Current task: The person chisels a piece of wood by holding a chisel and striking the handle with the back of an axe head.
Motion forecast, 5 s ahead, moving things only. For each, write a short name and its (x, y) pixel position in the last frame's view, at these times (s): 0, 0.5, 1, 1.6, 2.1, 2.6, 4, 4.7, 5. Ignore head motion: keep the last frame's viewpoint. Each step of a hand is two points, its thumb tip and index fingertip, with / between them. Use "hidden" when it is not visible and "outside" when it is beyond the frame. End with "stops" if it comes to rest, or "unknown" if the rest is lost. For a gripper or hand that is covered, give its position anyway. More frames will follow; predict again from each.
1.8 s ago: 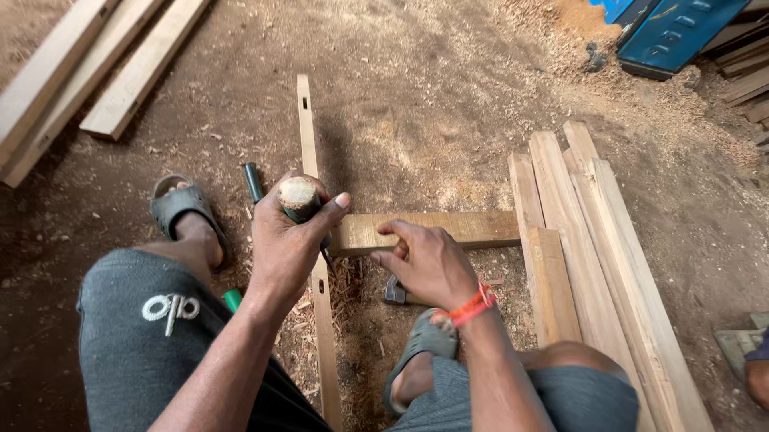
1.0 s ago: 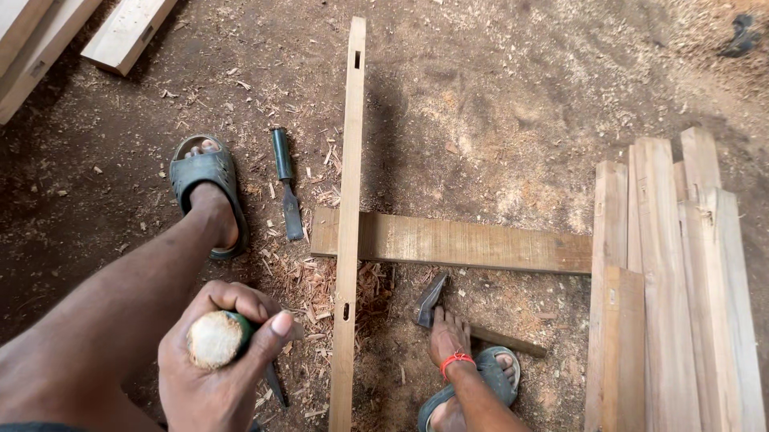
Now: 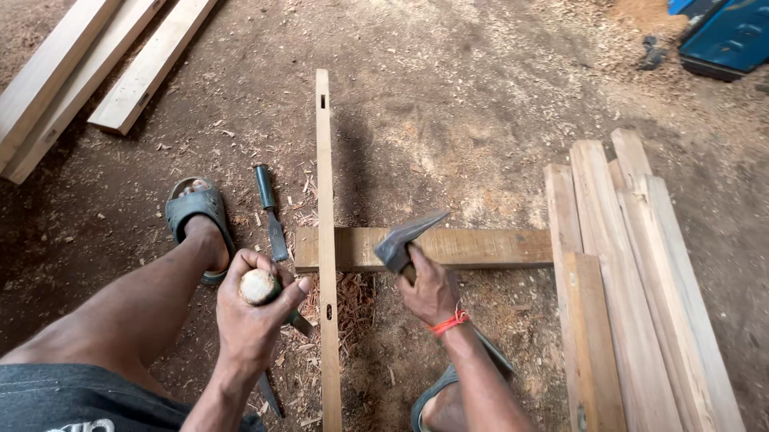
axe with wooden handle: (402, 244) (448, 344) (449, 340) (441, 331) (441, 328) (440, 328) (412, 302) (462, 312) (476, 319)
dark green-handled narrow chisel: (274, 298) (328, 283) (326, 279) (325, 270) (322, 269) (322, 270) (332, 288) (287, 246) (371, 271)
left hand: (305, 281)/(278, 273) (380, 273)/(348, 226) (368, 278)/(353, 268) (363, 276)/(356, 269) (361, 275)/(353, 265) (363, 275)/(353, 268) (365, 300)/(360, 268) (358, 258)/(343, 246) (401, 333)/(396, 336)
right hand: (402, 267)/(407, 253) (401, 307)/(407, 304) (400, 307)/(410, 303) (392, 303)/(403, 297) (389, 301)/(402, 294) (388, 300)/(401, 293) (335, 314)/(364, 262) (423, 292)/(446, 269) (445, 291)/(457, 278)

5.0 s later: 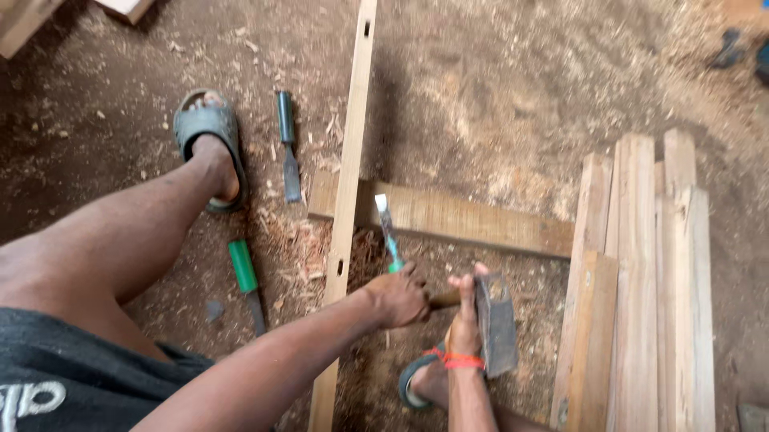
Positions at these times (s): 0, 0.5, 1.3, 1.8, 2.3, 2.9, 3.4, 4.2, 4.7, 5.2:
axe with wooden handle: (495, 316) (491, 311) (490, 312) (486, 297) stops
dark green-handled narrow chisel: (392, 246) (358, 289) stops
bright green-handled chisel: (249, 282) (244, 300) (261, 270) (306, 250) (332, 251) (333, 247) (328, 239) (344, 238) (329, 226) (331, 228)
left hand: (410, 315)/(403, 315) (269, 255)/(260, 246) (272, 271)/(261, 262) (332, 250)/(322, 235) (369, 251)/(355, 259) (374, 249)/(355, 249) (369, 237)/(353, 244) (381, 240)/(360, 244) (363, 224)/(354, 227) (363, 224)/(352, 229)
right hand: (467, 280)/(478, 266) (461, 278)/(473, 264) (456, 279)/(469, 265) (452, 267)/(463, 252) (449, 267)/(464, 251) (451, 267)/(464, 252) stops

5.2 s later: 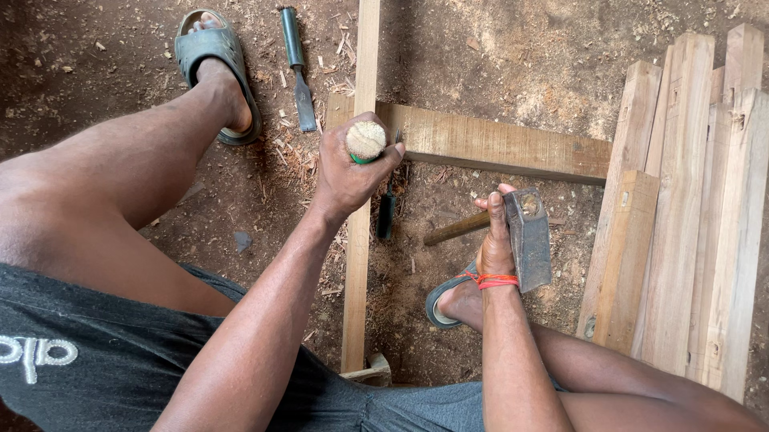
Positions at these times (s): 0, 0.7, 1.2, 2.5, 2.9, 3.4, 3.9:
axe with wooden handle: (529, 232) (534, 217) (574, 186) (439, 178) outside (426, 174) (386, 225)
bright green-handled chisel: (364, 152) (402, 152) (397, 161) hidden (381, 180) (364, 176) hidden
left hand: (398, 146)/(387, 152) (431, 163)/(419, 155) (423, 167)/(412, 167) (408, 185)/(406, 177) (410, 197)/(404, 182) (404, 196)/(407, 167) (389, 214)/(389, 182)
right hand: (494, 199)/(505, 188) (463, 190)/(496, 154) (450, 205)/(480, 137) (368, 199)/(384, 173) (689, 159)/(658, 109) (366, 208)/(371, 181) (342, 239)/(364, 193)

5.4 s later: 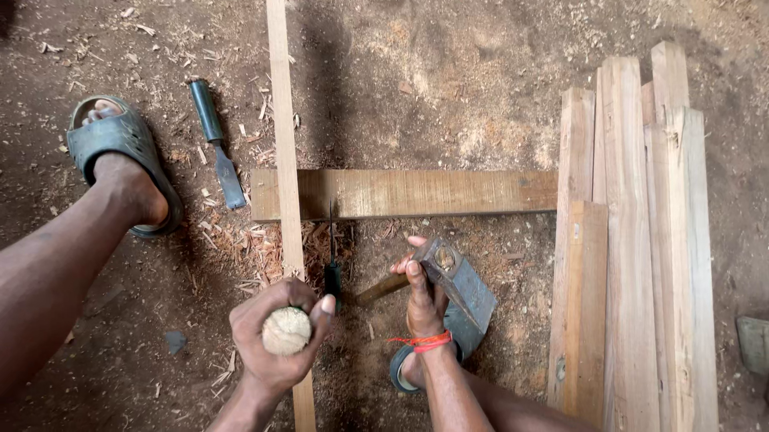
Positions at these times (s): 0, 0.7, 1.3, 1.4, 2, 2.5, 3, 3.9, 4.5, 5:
axe with wooden handle: (458, 282) (458, 283) (456, 285) (456, 287) (400, 306) outside (82, 367) (275, 341) (310, 340) (329, 330)
bright green-handled chisel: (288, 326) (224, 275) (214, 277) (212, 275) (239, 280) (238, 318) hidden hidden hidden hidden
left hand: (327, 305)/(315, 316) (257, 250)/(249, 262) (239, 244)/(234, 258) (238, 244)/(233, 257) (271, 255)/(261, 263) (205, 283)/(219, 246) (216, 292)/(223, 255) (318, 292)/(313, 260) (321, 276)/(310, 251) (331, 280)/(322, 268)
right hand: (414, 266)/(412, 241) (415, 267)/(414, 242) (414, 273)/(415, 244) (415, 273)/(414, 243) (306, 356)/(340, 240) outside outside (197, 414)/(226, 335) (214, 386)/(251, 303) (241, 370)/(251, 333)

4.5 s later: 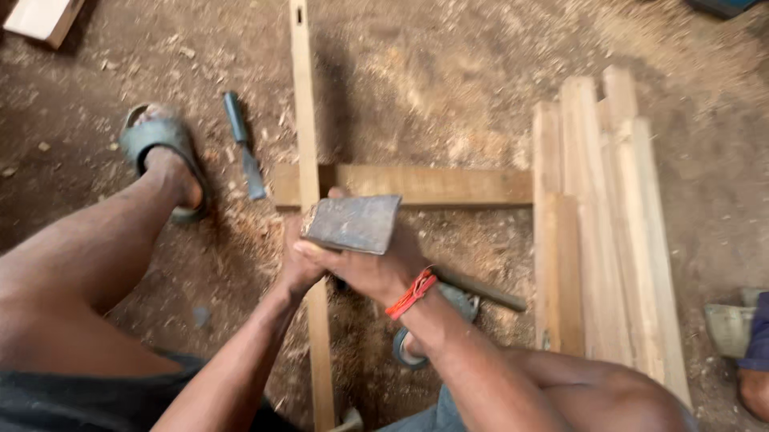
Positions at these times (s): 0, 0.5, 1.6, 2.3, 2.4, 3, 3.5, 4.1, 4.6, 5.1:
axe with wooden handle: (354, 224) (366, 223) (427, 254) (442, 240) (439, 245) (442, 253) (444, 262) stops
bright green-handled chisel: hidden hidden (318, 244) (333, 250) (363, 261) (297, 206) (298, 196) (314, 211) (308, 212) (292, 201)
left hand: (344, 235)/(334, 219) (351, 241)/(343, 235) (352, 240)/(338, 246) (363, 251)/(347, 256) (364, 249)/(348, 254) (331, 189)/(320, 198) (331, 188)/(316, 181) (347, 209)/(327, 215) (336, 202)/(324, 211) (322, 185)/(312, 198)
right hand: (294, 245)/(316, 200) (309, 242)/(313, 225) (375, 246)/(394, 212) (398, 232)/(407, 214) (401, 238)/(406, 224) (408, 243)/(410, 225) (408, 245)/(412, 231) (407, 248)/(412, 233) stops

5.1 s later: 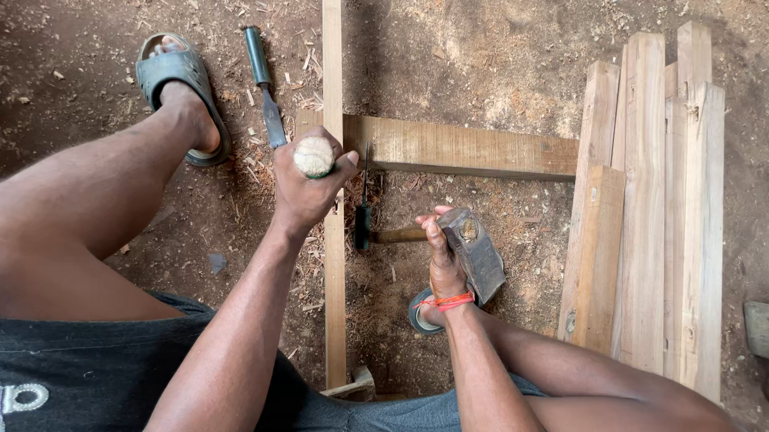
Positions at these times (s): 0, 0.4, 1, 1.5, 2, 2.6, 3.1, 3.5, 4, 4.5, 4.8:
axe with wooden handle: (473, 250) (472, 249) (471, 249) (465, 250) (543, 190) (470, 219) (404, 198) (396, 183) (621, 224) (559, 176) (397, 188)
bright green-handled chisel: (315, 166) (340, 146) (299, 132) (351, 130) (343, 178) (340, 188) (337, 188) (342, 187) (348, 186) (351, 195) (346, 190)
left hand: (349, 151)/(337, 165) (371, 141)/(362, 147) (325, 99)/(322, 104) (382, 128)/(375, 135) (373, 187)/(361, 182) (372, 199)/(375, 166) (372, 198)/(372, 170) (369, 196)/(367, 183) (374, 196)/(363, 191) (370, 209)/(361, 204) (374, 208)/(370, 195)
right hand: (429, 228)/(438, 210) (428, 228)/(437, 210) (428, 228)/(437, 209) (420, 230)/(430, 209) (392, 226)/(452, 107) (351, 232)/(384, 145) (336, 206)/(350, 153) (326, 198)/(351, 158) (439, 181)/(436, 181) (423, 199)/(431, 137) (340, 197)/(354, 170)

